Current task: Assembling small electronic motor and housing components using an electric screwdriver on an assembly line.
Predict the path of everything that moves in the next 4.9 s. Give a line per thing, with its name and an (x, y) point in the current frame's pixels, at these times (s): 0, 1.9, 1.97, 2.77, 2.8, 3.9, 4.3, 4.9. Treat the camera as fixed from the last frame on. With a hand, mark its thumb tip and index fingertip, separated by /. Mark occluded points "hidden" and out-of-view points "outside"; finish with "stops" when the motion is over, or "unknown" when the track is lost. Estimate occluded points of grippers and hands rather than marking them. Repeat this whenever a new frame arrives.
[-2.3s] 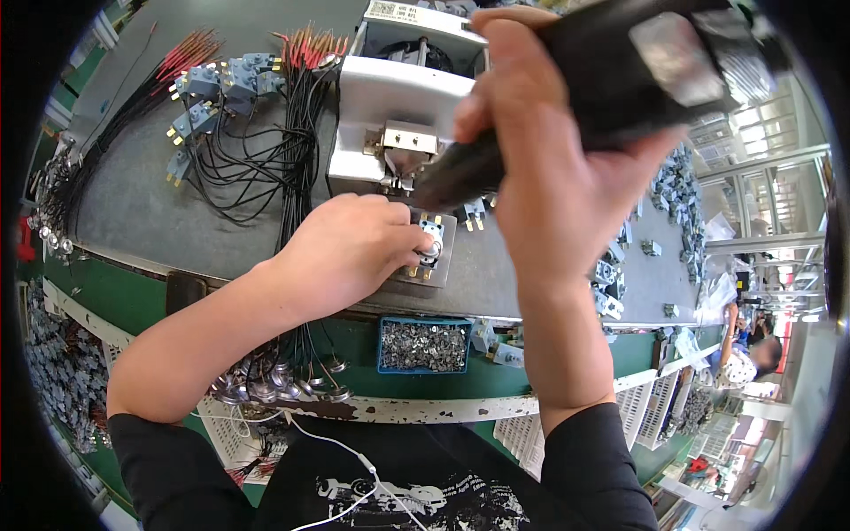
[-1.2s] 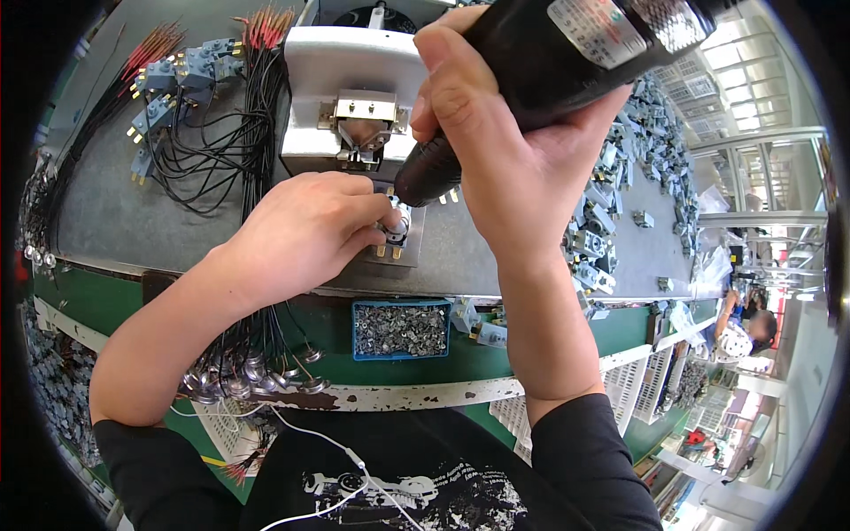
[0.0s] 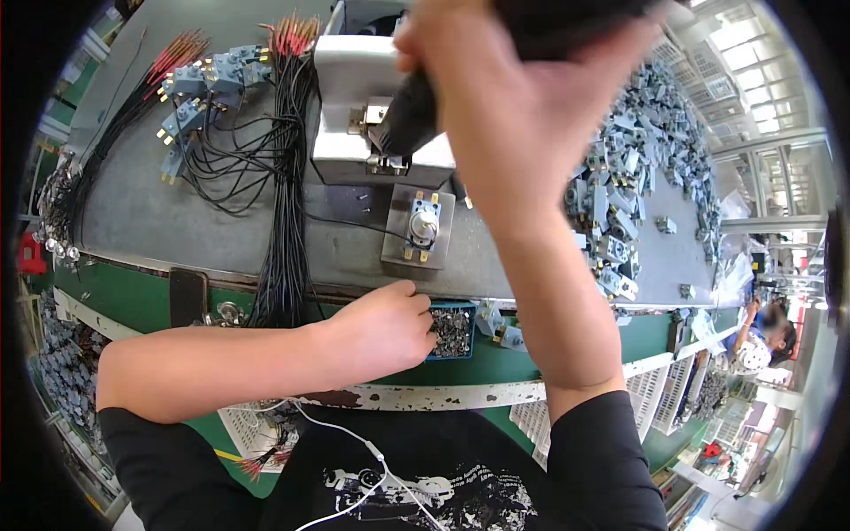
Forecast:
black electric screwdriver: (511, 33) (635, 204) (633, 204) (577, 153) (574, 152) (602, 42) stops
metal disc with black lead: (422, 227) (430, 236) (429, 236) (407, 241) (404, 242) hidden hidden hidden
left hand: (402, 343)/(403, 339) (415, 249)/(416, 218) (416, 248)/(418, 218) (414, 248)/(416, 210) (416, 247)/(418, 209) (258, 241)/(283, 238) (271, 241)/(258, 211) (241, 250)/(238, 201)
right hand: outside (568, 130)/(693, 59) (557, 125)/(672, 51) (459, 152)/(456, 118) (455, 148)/(460, 93) (313, 263)/(310, 251) (295, 232)/(298, 235) (295, 236)/(310, 232)

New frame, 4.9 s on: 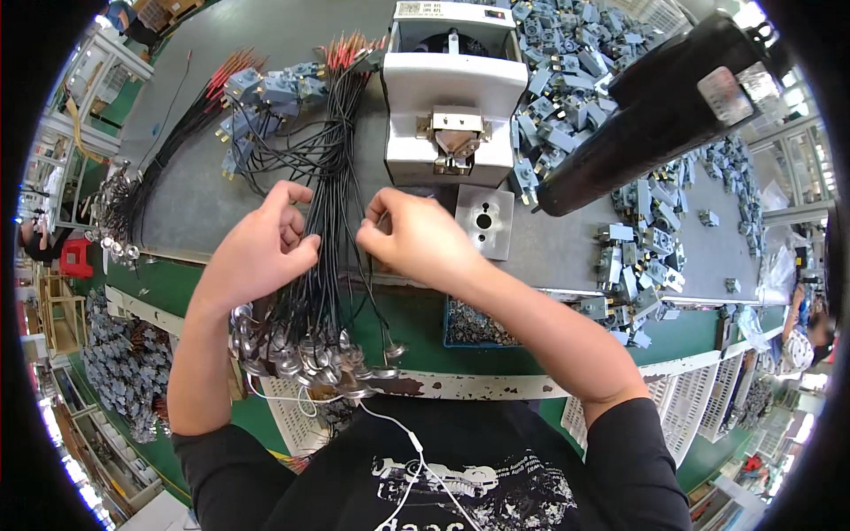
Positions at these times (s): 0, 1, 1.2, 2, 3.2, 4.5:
metal disc with black lead: (393, 352) (400, 327) (398, 327) (481, 345) (555, 246) (490, 310)
left hand: (312, 244)/(308, 200) (338, 262)/(351, 240) (349, 305)/(363, 296) (339, 325)/(359, 322) (458, 249)/(474, 228) (450, 317)/(467, 319)
right hand: (365, 231)/(378, 228) (403, 280)/(396, 276) (404, 288)/(393, 272) (443, 242)/(409, 239) (534, 264)/(551, 214) (497, 318)/(476, 294)

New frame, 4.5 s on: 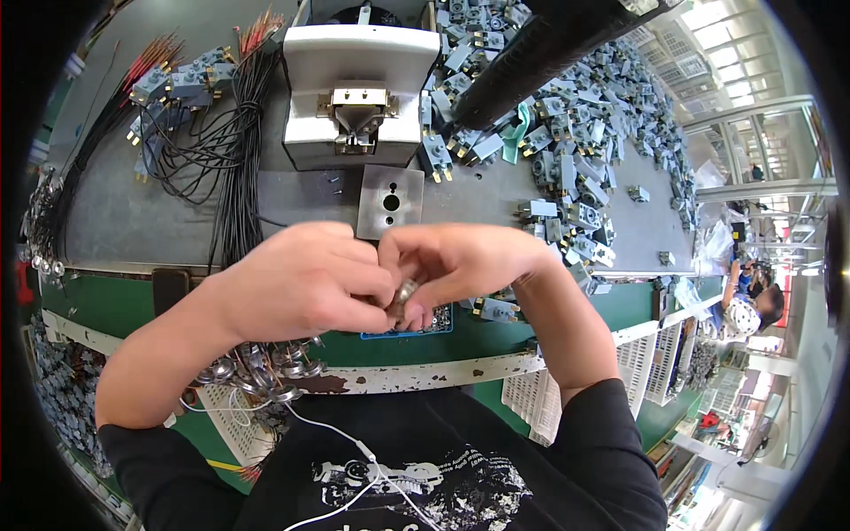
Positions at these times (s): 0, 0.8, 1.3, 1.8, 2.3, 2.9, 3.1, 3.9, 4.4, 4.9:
black electric screwdriver: (558, 33) (558, 33) (558, 33) (558, 33) (534, 42) outside outside (533, 54) (497, 55) outside
metal disc with black lead: (401, 299) (376, 298) (373, 292) (411, 216) (384, 200) (387, 197) (388, 195) stops
left hand: (360, 310)/(377, 311) (345, 318)/(367, 308) (351, 321)/(368, 308) (372, 263)/(386, 231) (366, 223)/(367, 201) (375, 219)/(369, 203) (377, 222)/(369, 207) (373, 222)/(376, 200) stops
right hand: (409, 307)/(384, 283) (458, 240)/(428, 201) (398, 233)/(383, 198) (517, 187)/(558, 138) outside outside outside (403, 31)/(475, 1) (397, 23)/outside unknown

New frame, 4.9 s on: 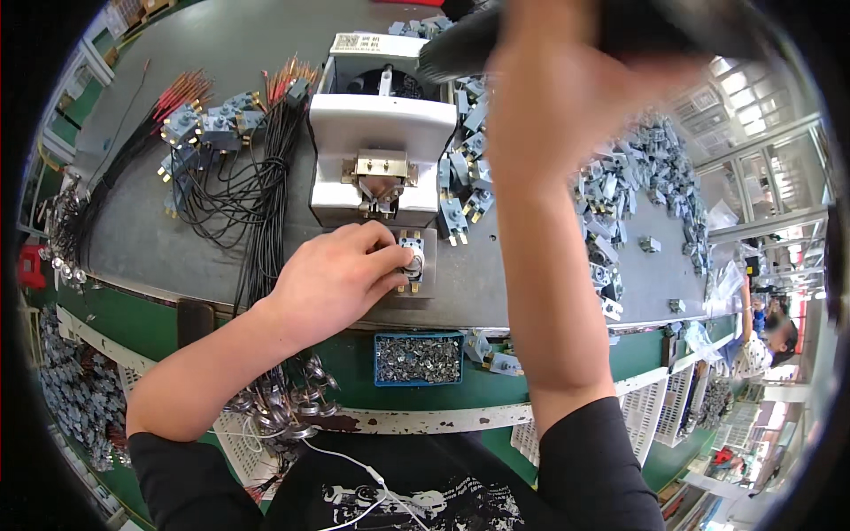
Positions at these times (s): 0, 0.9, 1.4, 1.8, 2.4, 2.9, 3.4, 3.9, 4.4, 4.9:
black electric screwdriver: (584, 27) (470, 90) (530, 124) (490, 129) (468, 148) (577, 189) (471, 66) (590, 172) (600, 215) (584, 214)
left hand: (396, 282)/(401, 261) (400, 284)/(400, 263) (396, 281)/(397, 261) (396, 279)/(399, 260) (391, 280)/(395, 260) (394, 373)/(398, 369) (414, 381)/(419, 376) (398, 282)/(405, 275) (403, 283)/(403, 269) (405, 284)/(409, 256)
right hand: outside (332, 97)/(425, 3) (392, 127)/(449, 71) (381, 136)/(438, 83) (382, 116)/(472, 38) (433, 90)/(531, 41) (335, 57)/(541, 1) (516, 106)/(537, 80) (534, 191)/(530, 162) (514, 175)/(522, 147)

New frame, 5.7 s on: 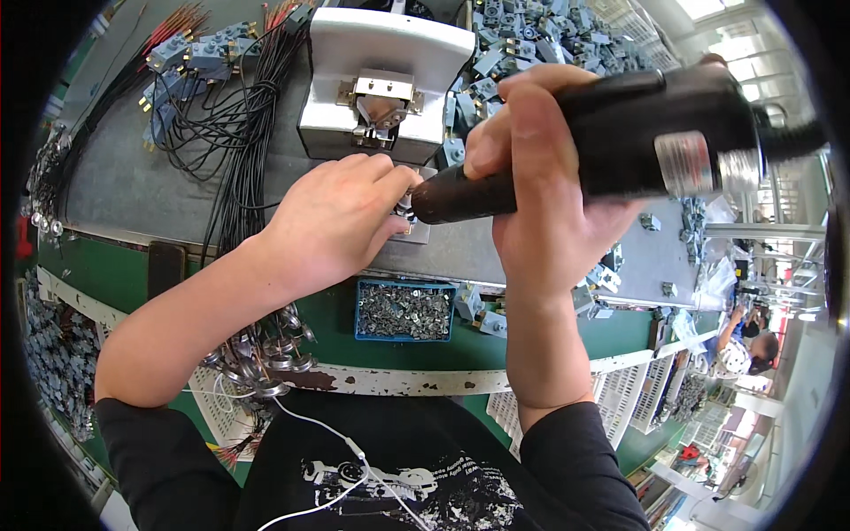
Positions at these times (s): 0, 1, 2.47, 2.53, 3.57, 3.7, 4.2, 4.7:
black electric screwdriver: (598, 143) (557, 101) (589, 133) (584, 135) (580, 152) (575, 138) (638, 163) (540, 48)
metal disc with black lead: (405, 204) (395, 209) (399, 208) (397, 210) (401, 207) (400, 205) (406, 238) hidden
blue-grey switch housing: (405, 207) (405, 207) (405, 207) (405, 207) (405, 207) (405, 207) (411, 238) (184, 20)
left hand: (396, 225)/(406, 184) (396, 224)/(403, 181) (399, 225)/(411, 184) (399, 224)/(411, 182) (403, 221)/(413, 179) (401, 221)/(412, 181) (393, 266)/(413, 228) (146, 27)/(146, 12)
right hand: (510, 82)/(505, 71) (409, 96)/(434, 60) (583, 138)/outside (605, 146)/(558, 4) (553, 165)/(530, 28) (500, 130)/(551, 15) (648, 126)/(706, 52) (566, 160)/(565, 137)

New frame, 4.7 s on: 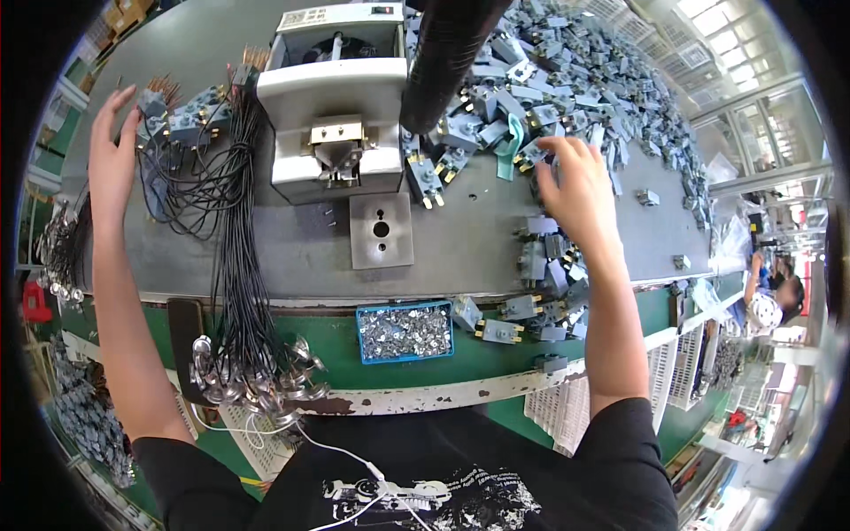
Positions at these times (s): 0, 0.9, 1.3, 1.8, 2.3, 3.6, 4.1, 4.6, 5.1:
blue-grey switch housing: (535, 153) (557, 195) (531, 223) (396, 233) (383, 228) stops
metal disc with black lead: hidden hidden hidden hidden (384, 387) hidden (431, 238) (424, 283) (394, 295)
left hand: (132, 103)/(128, 87) (333, 240)/(334, 234) (318, 214)/(324, 201) (274, 210)/(282, 186) (276, 308)/(280, 299) (332, 269)/(357, 257) (355, 278)/(365, 259) (353, 281)/(374, 275) (360, 314)/(374, 317)
right hand: (551, 160)/(547, 137) (577, 179)/(573, 165) (549, 224)/(539, 202) (399, 227)/(392, 201) (383, 322)/(376, 259) (413, 301)/(387, 269) (431, 243)/(419, 223) (422, 308)/(403, 260) (403, 300)/(380, 279)

